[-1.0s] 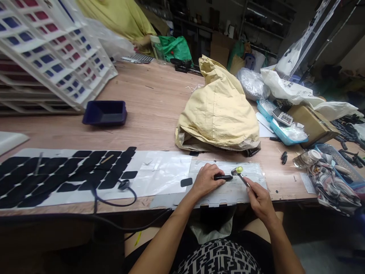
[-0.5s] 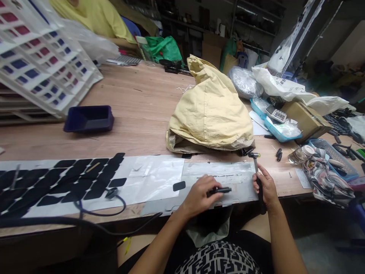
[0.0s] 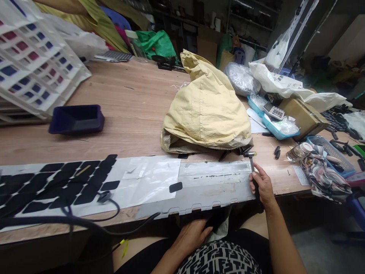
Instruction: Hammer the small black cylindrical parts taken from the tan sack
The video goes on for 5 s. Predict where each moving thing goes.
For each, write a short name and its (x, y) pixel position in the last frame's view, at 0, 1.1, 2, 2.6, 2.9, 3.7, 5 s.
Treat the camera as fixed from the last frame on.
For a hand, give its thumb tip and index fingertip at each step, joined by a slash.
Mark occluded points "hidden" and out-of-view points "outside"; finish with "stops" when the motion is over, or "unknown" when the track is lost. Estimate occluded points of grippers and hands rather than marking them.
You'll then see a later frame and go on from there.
small hammer with yellow tip: (254, 175) (254, 173) (232, 181) (234, 183) (244, 177) (253, 177) (253, 176)
left hand: (210, 228)/(214, 217) (214, 178)/(214, 174) (214, 179)/(216, 175) (214, 178)/(217, 175) (214, 177)/(216, 175) (210, 220)/(212, 220) (214, 150)/(213, 153)
right hand: (253, 172)/(252, 163) (252, 173)/(253, 163) (236, 187)/(228, 175) (240, 189)/(231, 177) (245, 182)/(242, 170) (252, 176)/(251, 165) (251, 176)/(251, 165)

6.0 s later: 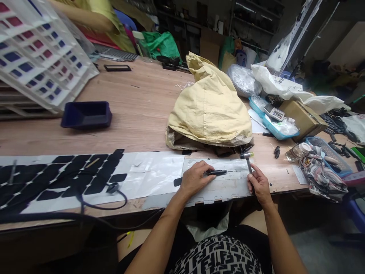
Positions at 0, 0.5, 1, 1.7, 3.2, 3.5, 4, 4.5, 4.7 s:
small hammer with yellow tip: (251, 174) (231, 177) (232, 176) (255, 169) (247, 169) (233, 176) (227, 177) (238, 174) (245, 169)
small black cylindrical part: (216, 173) (216, 172) (216, 172) (229, 218) hidden hidden hidden hidden hidden
small black cylindrical part: hidden (211, 162) (211, 162) (211, 162) (214, 173) stops
left hand: (215, 174)/(215, 171) (214, 175)/(216, 171) (214, 175)/(215, 171) (226, 219)/(227, 217) (211, 175)/(210, 171) stops
right hand: (250, 174)/(250, 163) (234, 182)/(226, 171) (235, 182)/(228, 170) (254, 166)/(254, 158) (246, 169)/(245, 160) (235, 180)/(228, 169) (232, 183)/(223, 172) (238, 178)/(235, 167) (244, 168)/(243, 159)

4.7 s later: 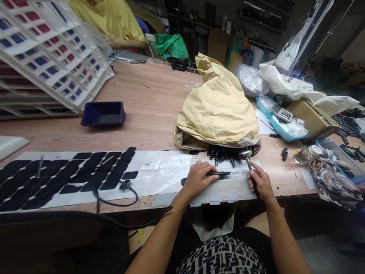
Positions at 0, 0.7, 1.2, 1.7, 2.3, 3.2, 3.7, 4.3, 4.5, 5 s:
small hammer with yellow tip: (251, 171) (252, 171) (253, 172) (252, 171) (241, 177) (236, 179) (247, 174) (253, 172) stops
small black cylindrical part: (220, 174) (222, 206) hidden hidden hidden hidden hidden hidden hidden hidden
small black cylindrical part: hidden hidden hidden (221, 175) (222, 176) (220, 176) (221, 176) (220, 205) hidden hidden
left hand: (217, 175)/(216, 173) (223, 205)/(224, 199) (224, 160)/(223, 158) (218, 176)/(220, 172) (219, 178)/(221, 167) (219, 177)/(221, 174) (220, 178)/(220, 174) (225, 205)/(223, 199) (232, 172)/(226, 172) (228, 165)/(226, 164)
right hand: (250, 171)/(248, 161) (250, 171)/(249, 161) (249, 171)/(249, 162) (249, 171)/(250, 161) (242, 182)/(237, 171) (241, 184)/(233, 173) (248, 175)/(246, 166) (252, 172)/(251, 162) stops

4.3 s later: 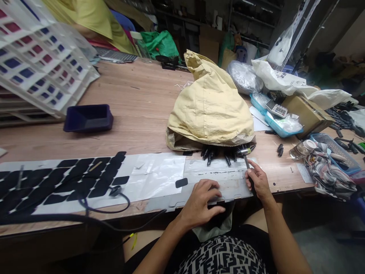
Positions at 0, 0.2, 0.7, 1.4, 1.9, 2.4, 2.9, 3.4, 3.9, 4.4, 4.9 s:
small hammer with yellow tip: (249, 169) (250, 169) (250, 170) (245, 171) (232, 177) (235, 176) (245, 170) (247, 169) (248, 169) (247, 168) (245, 169)
small black cylindrical part: hidden hidden (225, 161) (215, 173) (215, 173) (215, 174) (215, 175) (218, 205) hidden hidden hidden
small black cylindrical part: hidden hidden hidden hidden hidden hidden hidden (208, 158) (207, 158) (211, 171) (212, 173)
left hand: (222, 203)/(220, 197) (228, 170)/(222, 170) (224, 163)/(223, 163) (216, 175)/(215, 172) (216, 176)/(215, 173) (215, 176)/(215, 173) (216, 176)/(215, 174) (220, 213)/(220, 206) (213, 159)/(209, 157) (210, 172)/(210, 169) (214, 174)/(213, 170)
right hand: (248, 169)/(247, 159) (248, 169)/(247, 159) (248, 169)/(248, 160) (243, 173)/(242, 162) (235, 182)/(227, 172) (239, 181)/(231, 171) (244, 170)/(242, 161) (244, 170)/(243, 160) (245, 170)/(244, 160) (244, 170)/(243, 160) (242, 173)/(242, 161)

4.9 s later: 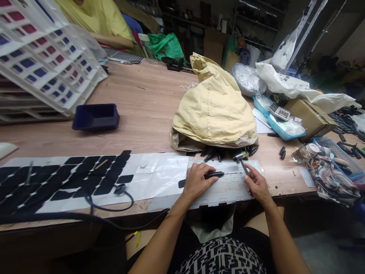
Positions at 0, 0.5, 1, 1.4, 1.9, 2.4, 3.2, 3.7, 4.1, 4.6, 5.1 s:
small hammer with yellow tip: (247, 172) (233, 181) (232, 179) (240, 177) (250, 171) (248, 171) (248, 170) (247, 172) (239, 179) (236, 180) (243, 179)
small black cylindrical part: (214, 175) (214, 174) (215, 174) (215, 175) (218, 186) hidden hidden hidden hidden hidden hidden
small black cylindrical part: hidden hidden hidden hidden (210, 157) (210, 157) (211, 162) (220, 175) stops
left hand: (216, 176)/(215, 172) (216, 177)/(216, 173) (216, 177)/(217, 173) (215, 177)/(216, 173) (220, 189)/(221, 186) (225, 223)/(228, 221) (213, 164)/(211, 162) (219, 177)/(219, 173) stops
right hand: (245, 175)/(244, 163) (235, 184)/(228, 175) (237, 184)/(228, 174) (241, 181)/(235, 170) (248, 170)/(246, 161) (246, 171)/(245, 162) (246, 171)/(244, 163) (245, 174)/(243, 163) (241, 182)/(234, 173) (242, 185)/(233, 176) (245, 184)/(239, 173)

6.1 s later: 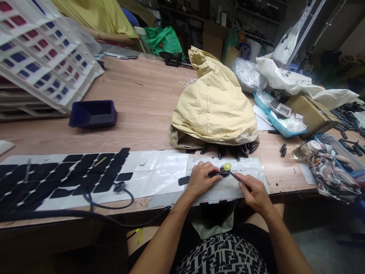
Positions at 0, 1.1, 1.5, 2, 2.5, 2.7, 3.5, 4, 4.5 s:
small hammer with yellow tip: (237, 178) (252, 169) (253, 169) (251, 170) (252, 169) (251, 169) (236, 178) (236, 176) (247, 171)
small black cylindrical part: (218, 174) (220, 173) (222, 205) hidden hidden hidden hidden hidden hidden
small black cylindrical part: hidden (205, 149) (205, 149) (205, 150) (211, 164) (217, 171) stops
left hand: (220, 175)/(220, 172) (220, 176)/(221, 172) (222, 216)/(226, 214) (209, 154)/(206, 150) (213, 166)/(212, 162) (218, 173)/(218, 168) stops
right hand: (242, 184)/(234, 173) (252, 169)/(249, 160) (251, 170)/(249, 161) (249, 171)/(248, 161) (249, 171)/(248, 162) (249, 171)/(248, 162) (240, 183)/(231, 173) (241, 182)/(232, 171) (247, 174)/(244, 164)

